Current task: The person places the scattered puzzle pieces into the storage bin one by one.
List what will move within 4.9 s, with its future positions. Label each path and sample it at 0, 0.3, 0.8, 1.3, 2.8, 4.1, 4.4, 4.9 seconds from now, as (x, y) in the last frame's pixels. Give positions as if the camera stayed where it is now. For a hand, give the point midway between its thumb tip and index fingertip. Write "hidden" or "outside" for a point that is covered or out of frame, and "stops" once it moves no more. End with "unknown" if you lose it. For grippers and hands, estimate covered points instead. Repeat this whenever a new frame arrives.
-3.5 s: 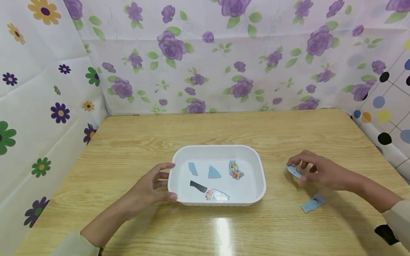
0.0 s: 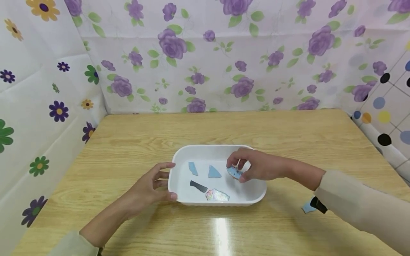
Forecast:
small blue puzzle piece: (234, 173) (228, 178) (231, 192) stops
right hand: (231, 173) (225, 178) (227, 171) (232, 168) (269, 162) (299, 182) (304, 186) (312, 198)

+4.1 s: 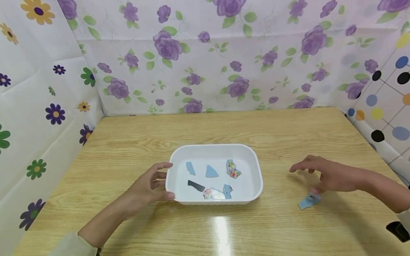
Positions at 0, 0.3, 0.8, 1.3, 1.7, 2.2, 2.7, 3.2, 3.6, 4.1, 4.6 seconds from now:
long blue puzzle piece with lilac end: (310, 201) (310, 201) (310, 201) (309, 199) (309, 199) (305, 195) (306, 187) (302, 182) (299, 174) (294, 164) (277, 162)
right hand: (294, 179) (299, 183) (307, 195) (308, 195) (308, 195) (305, 190) (306, 184) (303, 177) (300, 170) (295, 159) (278, 156)

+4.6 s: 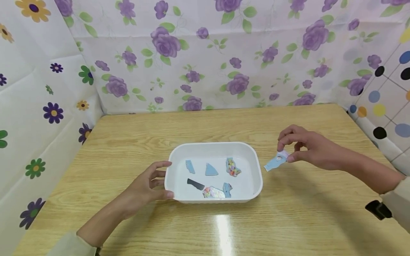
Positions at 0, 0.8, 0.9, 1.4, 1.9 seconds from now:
long blue puzzle piece with lilac end: (276, 161) (256, 165) (253, 167) (242, 177) (242, 186)
right hand: (278, 154) (257, 159) (255, 160) (242, 169) (238, 164)

